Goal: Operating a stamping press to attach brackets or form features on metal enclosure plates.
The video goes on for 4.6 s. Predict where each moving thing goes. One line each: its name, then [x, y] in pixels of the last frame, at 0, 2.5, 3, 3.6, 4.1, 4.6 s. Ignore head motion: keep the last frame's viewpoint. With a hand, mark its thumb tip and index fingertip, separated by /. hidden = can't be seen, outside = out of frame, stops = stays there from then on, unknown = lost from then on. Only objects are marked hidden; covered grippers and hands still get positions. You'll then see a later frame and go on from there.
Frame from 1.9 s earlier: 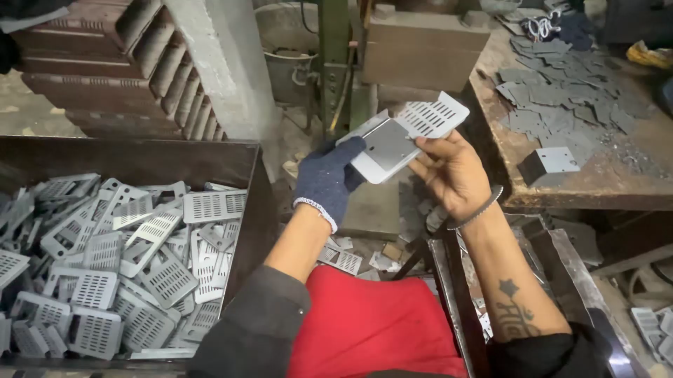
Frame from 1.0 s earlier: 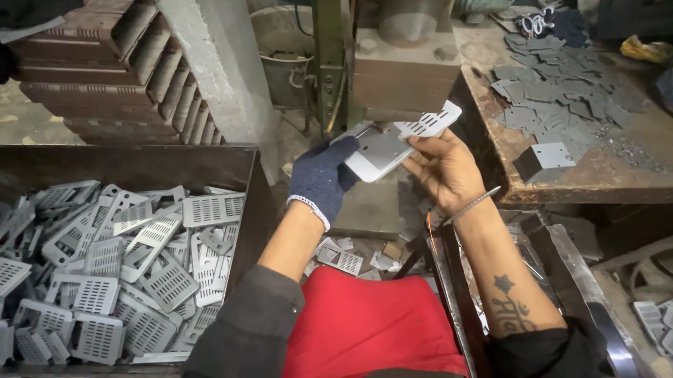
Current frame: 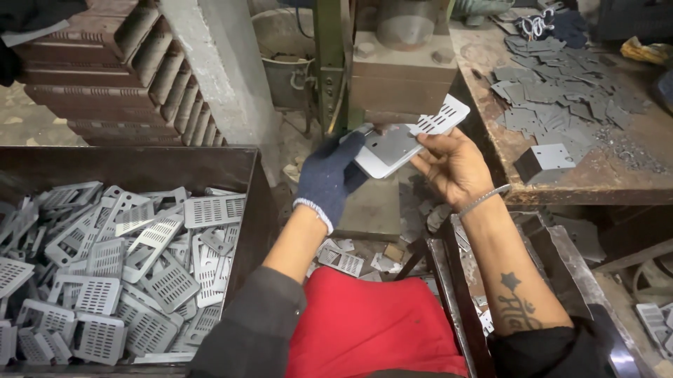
slotted metal plate with window: [207, 269] hidden [171, 280] [201, 216] [340, 201] [376, 239]
left hand: [355, 139]/[357, 133] [179, 284]/[167, 270] [209, 293]/[168, 272] [212, 241]/[216, 229] [318, 226]/[330, 211] [369, 252]/[369, 239]

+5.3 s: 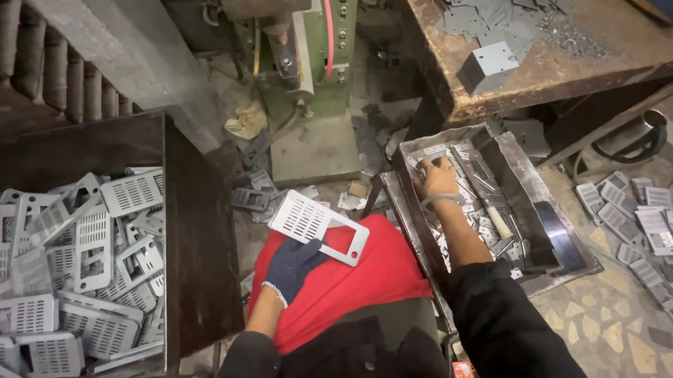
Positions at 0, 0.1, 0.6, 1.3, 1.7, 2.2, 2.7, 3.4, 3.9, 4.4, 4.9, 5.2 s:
slotted metal plate with window: [319, 227] [317, 226] [333, 228] [329, 226] [329, 225] [328, 226] [330, 226] [304, 189] [279, 145] [269, 128] [255, 73] [247, 31]
small metal hinge: hidden hidden [411, 185] [344, 250] [345, 245] [350, 239] [345, 245] [324, 202] [309, 161] [302, 147] [292, 97] [280, 42]
left hand: [314, 242]/[316, 229] [314, 242]/[315, 229] [324, 241]/[327, 227] [323, 243]/[327, 235] [324, 243]/[327, 232] [324, 244]/[326, 231] [325, 245]/[327, 232] [294, 210]/[295, 198] [260, 174]/[268, 158] [251, 163]/[261, 152] [234, 104]/[245, 96] [229, 44]/[239, 43]
right hand: [413, 179]/[420, 165] [414, 182]/[421, 172] [417, 192]/[424, 190] [347, 256]/[350, 244] [349, 254]/[348, 245] [357, 239]/[355, 233] [349, 249]/[346, 241] [354, 215]/[351, 206] [356, 177]/[347, 172] [354, 162]/[340, 158] [346, 98]/[337, 101] [335, 42]/[330, 49]

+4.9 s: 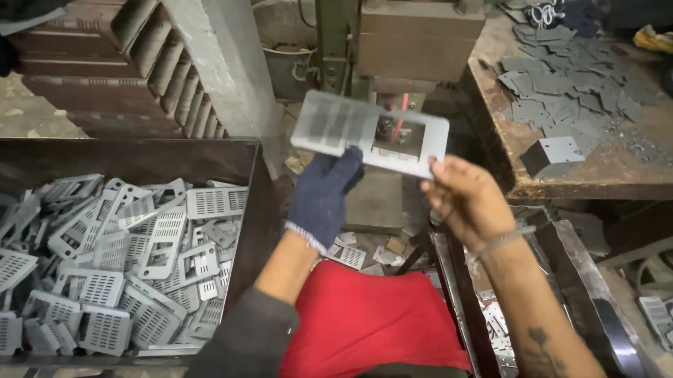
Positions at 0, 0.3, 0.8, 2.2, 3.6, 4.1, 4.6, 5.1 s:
slotted metal plate with window: [370, 133] [367, 103] [365, 108] [366, 106] [332, 318] [388, 205] [402, 213] [400, 216]
small metal hinge: [394, 155] [389, 114] [389, 120] [388, 116] [319, 327] [369, 216] [378, 220] [375, 220]
square gray cover plate: [562, 149] [562, 149] [562, 149] [562, 149] [556, 149] [397, 216] [397, 230] [392, 233]
left hand: [350, 153]/[356, 148] [353, 110]/[357, 110] [351, 120]/[352, 117] [327, 130]/[327, 114] [315, 313]/[315, 308] [352, 242]/[360, 232] [365, 237]/[376, 231] [360, 236]/[370, 232]
right hand: [438, 163]/[429, 164] [432, 120]/[426, 124] [430, 124]/[424, 126] [429, 125]/[428, 128] [539, 161]/[585, 150] [400, 242]/[430, 196] [430, 222]/[430, 209] [423, 229]/[423, 222]

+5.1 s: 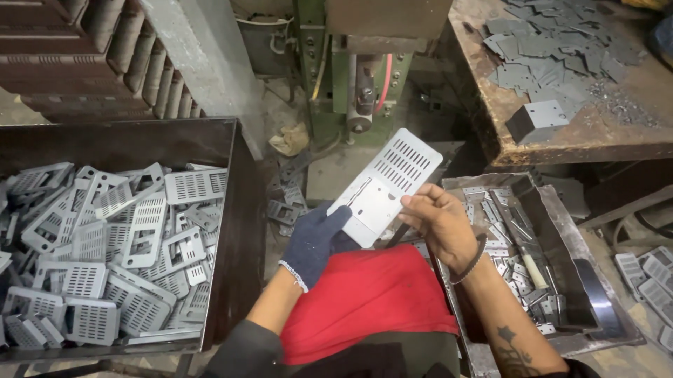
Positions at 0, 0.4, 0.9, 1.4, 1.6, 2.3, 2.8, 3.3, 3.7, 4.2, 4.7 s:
slotted metal plate with window: [385, 187] [385, 187] [385, 186] [388, 181] [391, 177] [383, 100] [385, 104] [391, 94] [397, 92] stops
small metal hinge: [360, 192] [359, 191] [359, 191] [361, 185] [364, 182] [353, 97] [348, 96] [353, 89] hidden hidden hidden
square gray cover plate: [376, 205] [376, 204] [376, 203] [378, 199] [380, 196] [373, 113] [371, 109] [375, 103] [385, 99] [388, 97] [390, 96]
left hand: [344, 210]/[356, 205] [343, 209]/[355, 205] [342, 208]/[353, 202] [344, 205]/[353, 197] [346, 202]/[355, 194] [334, 115]/[342, 114] [333, 108]/[340, 107] [338, 101]/[337, 98] [344, 98]/[347, 94] [343, 100]/[342, 91] [346, 100]/[346, 88]
right hand: [409, 199]/[409, 192] [407, 199]/[407, 191] [407, 198]/[406, 190] [409, 194]/[412, 186] [413, 191]/[415, 183] [413, 105]/[421, 103] [410, 96]/[421, 102] [414, 90]/[425, 93] [421, 89]/[431, 89] [427, 80]/[431, 78] [434, 78]/[425, 82]

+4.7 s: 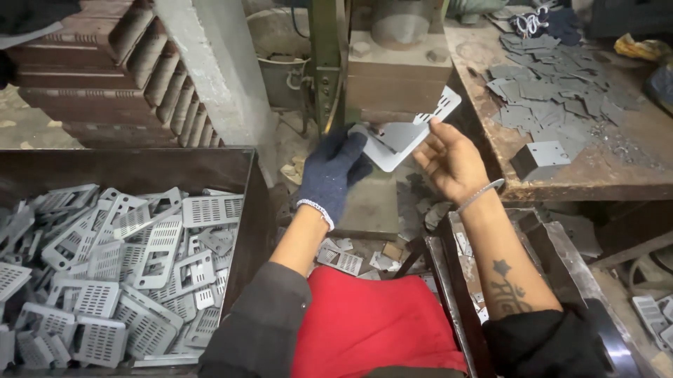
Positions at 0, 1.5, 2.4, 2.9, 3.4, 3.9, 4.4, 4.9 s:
slotted metal plate with window: [188, 275] [136, 211] [374, 265] [334, 247] [346, 270] stops
small metal hinge: hidden hidden hidden hidden hidden [453, 234] [362, 281] [361, 285]
left hand: [358, 139]/[358, 128] [96, 237]/[127, 228] [341, 262]/[355, 249] [334, 263]/[329, 252] [345, 284]/[342, 274] [342, 298]/[346, 288] [338, 289]/[344, 282] [334, 293]/[339, 285]
right hand: [437, 121]/[429, 124] [471, 247]/[455, 237] [366, 231]/[358, 224] [480, 253]/[482, 246] [473, 266]/[475, 248] [451, 245]/[450, 237] [370, 289]/[369, 280] [366, 290]/[363, 283]

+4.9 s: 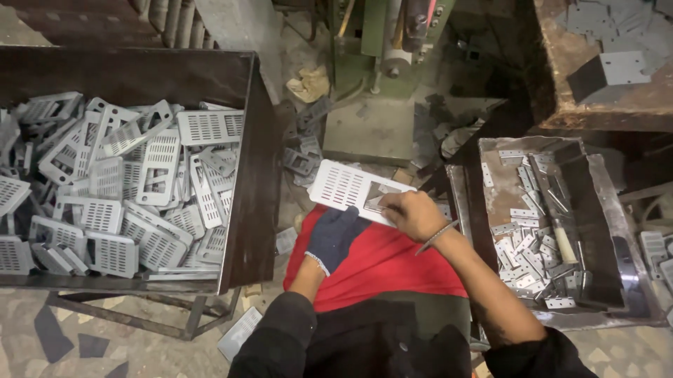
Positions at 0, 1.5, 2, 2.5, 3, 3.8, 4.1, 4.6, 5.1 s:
slotted metal plate with window: [362, 193] [358, 123] [361, 121] [371, 73] outside outside outside outside outside
small metal hinge: [379, 208] [385, 148] [390, 142] [403, 98] [426, 7] [436, 9] [445, 10] [440, 11] hidden
left hand: [349, 214]/[354, 206] [342, 153]/[346, 138] [352, 160]/[357, 160] [352, 106]/[355, 100] [383, 9]/[384, 1] [338, 12]/[344, 11] [353, 11]/[354, 9] [349, 14]/[351, 9] outside/[331, 0]
right hand: [384, 214]/[381, 206] [424, 164]/[414, 160] [433, 157]/[423, 151] [454, 114]/[442, 107] [480, 14]/[480, 17] [482, 14]/[483, 23] [494, 13]/[491, 21] [494, 21]/[493, 26] [479, 30]/[475, 38]

